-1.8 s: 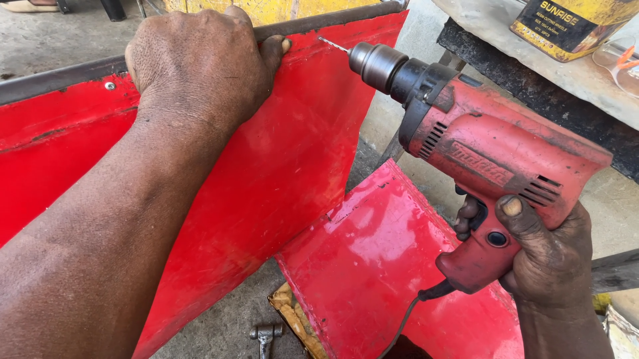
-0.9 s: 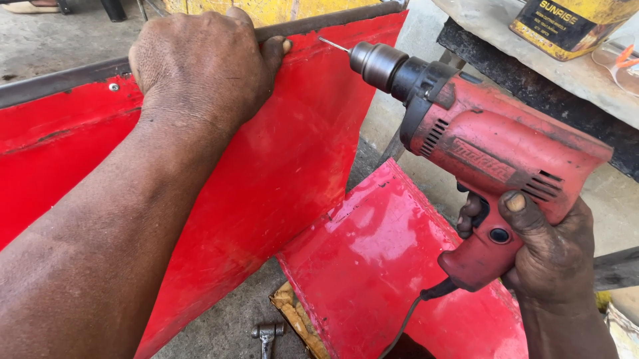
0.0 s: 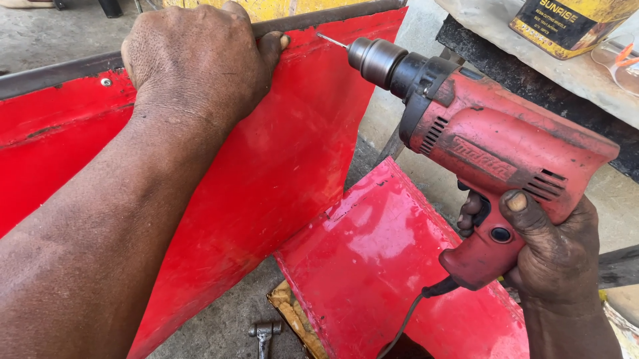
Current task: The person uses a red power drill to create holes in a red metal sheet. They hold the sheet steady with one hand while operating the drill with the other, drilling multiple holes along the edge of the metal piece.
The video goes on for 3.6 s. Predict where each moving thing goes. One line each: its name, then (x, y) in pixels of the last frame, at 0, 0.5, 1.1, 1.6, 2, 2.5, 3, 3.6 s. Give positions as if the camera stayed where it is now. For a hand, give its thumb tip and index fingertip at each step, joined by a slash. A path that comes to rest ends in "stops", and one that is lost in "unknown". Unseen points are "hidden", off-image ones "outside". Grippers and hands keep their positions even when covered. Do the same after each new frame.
right hand: (510, 197)/(509, 176) (509, 198)/(495, 167) (508, 197)/(507, 173) (506, 199)/(496, 169) (507, 198)/(504, 173) (508, 196)/(502, 169) (508, 198)/(502, 173) (507, 200)/(499, 164)

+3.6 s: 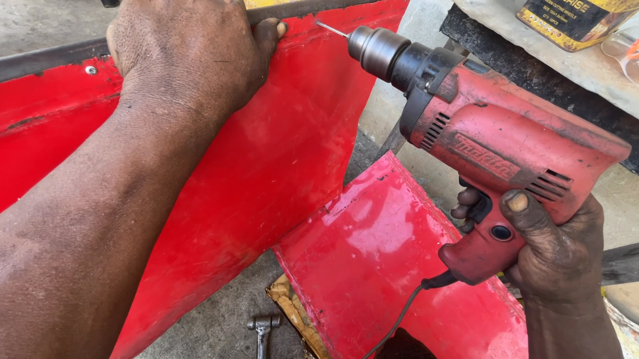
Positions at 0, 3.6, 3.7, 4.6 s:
red Makita power drill: (494, 143) hidden hidden (481, 164)
left hand: (276, 26)/(222, 28) (294, 27)/(245, 22) (296, 27)/(247, 21) (297, 23)/(248, 43)

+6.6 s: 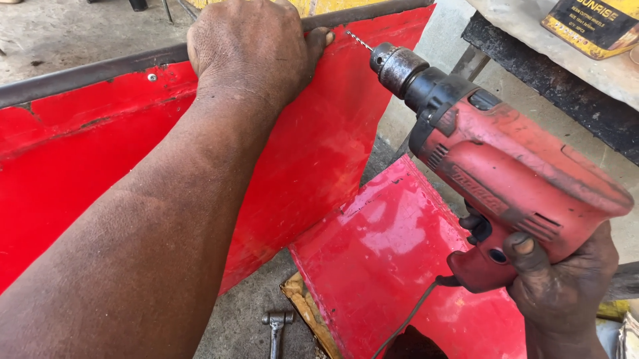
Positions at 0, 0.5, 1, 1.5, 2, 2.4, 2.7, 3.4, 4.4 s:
red Makita power drill: (499, 168) (508, 159) stops
right hand: (523, 240)/(558, 178) (529, 207)/(531, 178) (530, 207)/(530, 172) (527, 207)/(531, 179) (529, 210)/(528, 172) (532, 209)/(527, 167) (530, 209)/(531, 174) (528, 211)/(525, 170) (528, 206)/(525, 177)

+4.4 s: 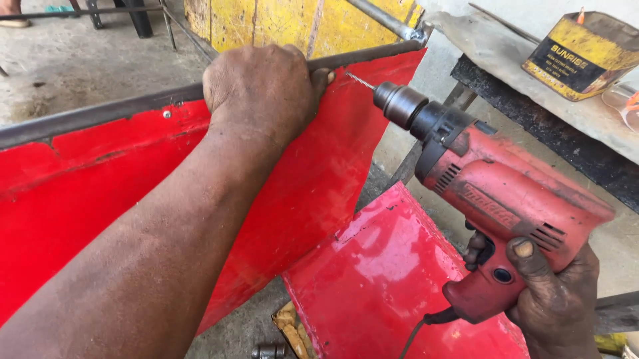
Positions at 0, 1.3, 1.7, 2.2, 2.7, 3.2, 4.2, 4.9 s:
red Makita power drill: (497, 191) (495, 193) (492, 192) (488, 195) (485, 198) (482, 200) (479, 203) (489, 198)
right hand: (518, 241)/(513, 211) (513, 246)/(504, 214) (512, 245)/(509, 216) (506, 249)/(492, 217) (499, 250)/(489, 221) (496, 253)/(486, 218) (491, 256)/(486, 231) (503, 250)/(496, 214)

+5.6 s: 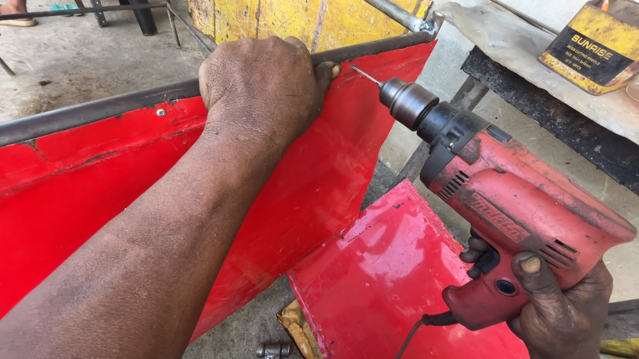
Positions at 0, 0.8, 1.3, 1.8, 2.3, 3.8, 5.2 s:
red Makita power drill: (507, 200) (509, 198) (509, 197) (512, 196) (512, 193) (520, 193) (518, 192)
right hand: (527, 259)/(507, 216) (528, 254)/(522, 207) (530, 253)/(517, 209) (530, 249)/(527, 211) (534, 248)/(522, 208) (546, 244)/(524, 206) (545, 242)/(532, 197)

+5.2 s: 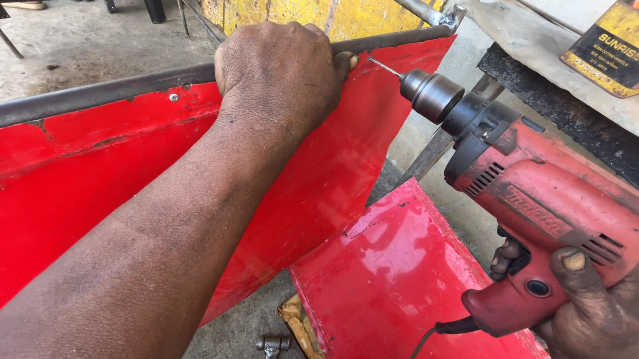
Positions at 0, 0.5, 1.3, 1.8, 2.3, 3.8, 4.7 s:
red Makita power drill: (541, 196) (542, 195) (546, 194) (538, 199) (546, 197) (535, 209) (535, 209)
left hand: (348, 56)/(307, 66) (348, 58)/(308, 68) (348, 59)/(304, 58) (454, 173)/(424, 153) (500, 119)/(495, 122) (480, 124)/(486, 136) (477, 122)/(486, 128)
right hand: (570, 250)/(554, 202) (572, 249)/(546, 204) (574, 248)/(558, 195) (565, 255)/(558, 204) (573, 249)/(559, 192) (551, 270)/(546, 226) (552, 264)/(554, 211)

